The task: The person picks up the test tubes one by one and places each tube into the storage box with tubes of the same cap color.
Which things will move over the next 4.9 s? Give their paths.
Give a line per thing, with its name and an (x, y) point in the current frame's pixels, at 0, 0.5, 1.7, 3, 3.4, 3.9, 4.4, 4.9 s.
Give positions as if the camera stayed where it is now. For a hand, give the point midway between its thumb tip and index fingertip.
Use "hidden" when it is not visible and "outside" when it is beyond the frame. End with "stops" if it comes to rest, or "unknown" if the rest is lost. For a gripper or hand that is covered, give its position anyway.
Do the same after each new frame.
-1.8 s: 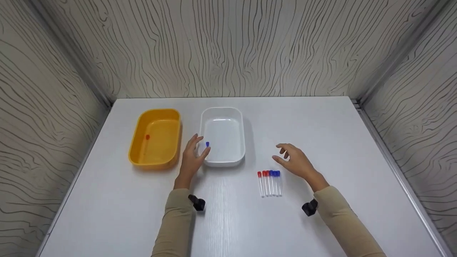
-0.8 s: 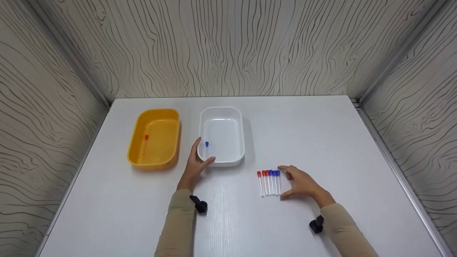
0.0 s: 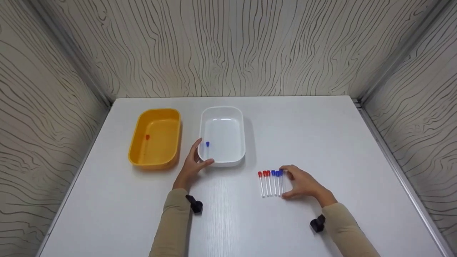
blue-capped test tube: (282, 183) (280, 175) (253, 152) (218, 144) (217, 147) (217, 150) (219, 153) (219, 153)
right hand: (286, 188) (284, 182) (257, 159) (223, 151) (222, 153) (221, 155) (219, 155) (224, 154)

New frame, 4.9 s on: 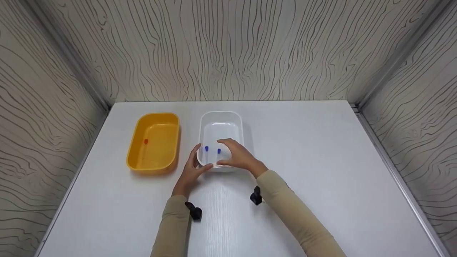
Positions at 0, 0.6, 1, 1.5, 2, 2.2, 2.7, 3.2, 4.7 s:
blue-capped test tube: (277, 188) (277, 188) (277, 188) (277, 188) (277, 188) (277, 188) (277, 188) (278, 189) (268, 171)
right hand: (223, 158) (238, 163) (250, 169) (267, 181) (277, 189) (280, 193) (281, 195) (281, 194) (273, 177)

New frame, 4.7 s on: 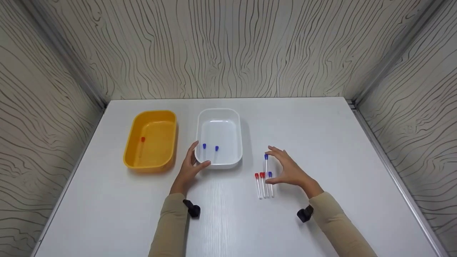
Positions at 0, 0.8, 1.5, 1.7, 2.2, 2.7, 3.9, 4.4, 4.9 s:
blue-capped test tube: (266, 168) (253, 158) (238, 150) (234, 148) (224, 146) (217, 146) (213, 152) (207, 155) (207, 155)
right hand: (271, 173) (257, 163) (242, 155) (239, 153) (228, 152) (221, 152) (217, 157) stops

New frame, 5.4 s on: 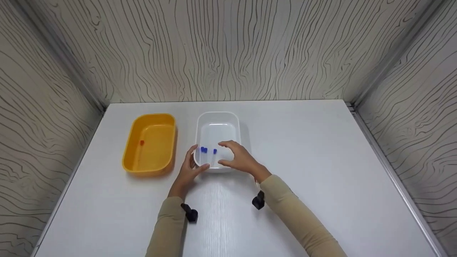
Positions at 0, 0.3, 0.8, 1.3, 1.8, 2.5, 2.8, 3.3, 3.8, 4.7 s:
blue-capped test tube: (271, 187) (271, 187) (271, 187) (271, 187) (271, 187) (271, 187) (271, 187) (270, 188) (271, 187) (266, 177)
right hand: (224, 159) (232, 161) (247, 165) (259, 174) (268, 182) (274, 193) (274, 194) (274, 194) (274, 194) (270, 184)

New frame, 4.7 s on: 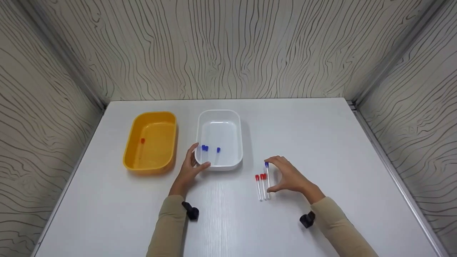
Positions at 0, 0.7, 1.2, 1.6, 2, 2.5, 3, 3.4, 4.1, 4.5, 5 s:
blue-capped test tube: (268, 176) (256, 167) (248, 159) (239, 154) (231, 150) (224, 148) (217, 148) (215, 149) (213, 153) (213, 153) (213, 157)
right hand: (271, 182) (259, 173) (251, 165) (243, 159) (236, 156) (228, 153) (222, 153) (219, 154) (217, 158) stops

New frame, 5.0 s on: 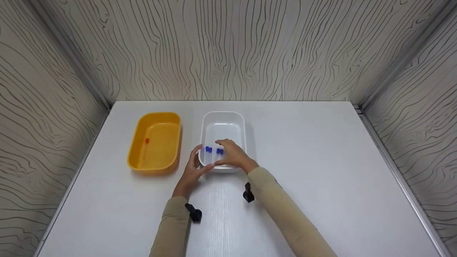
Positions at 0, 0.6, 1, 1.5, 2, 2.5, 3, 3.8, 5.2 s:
yellow storage box: (155, 143) (155, 143) (155, 143) (155, 143) (155, 143) (155, 143) (155, 143) (160, 144) (176, 142)
left hand: (213, 161) (213, 160) (213, 162) (205, 165) (179, 165) (146, 167) (139, 164) (147, 164) (165, 161)
right hand: (220, 159) (225, 157) (230, 159) (235, 164) (242, 166) (251, 168) (262, 173) (272, 188) (276, 195)

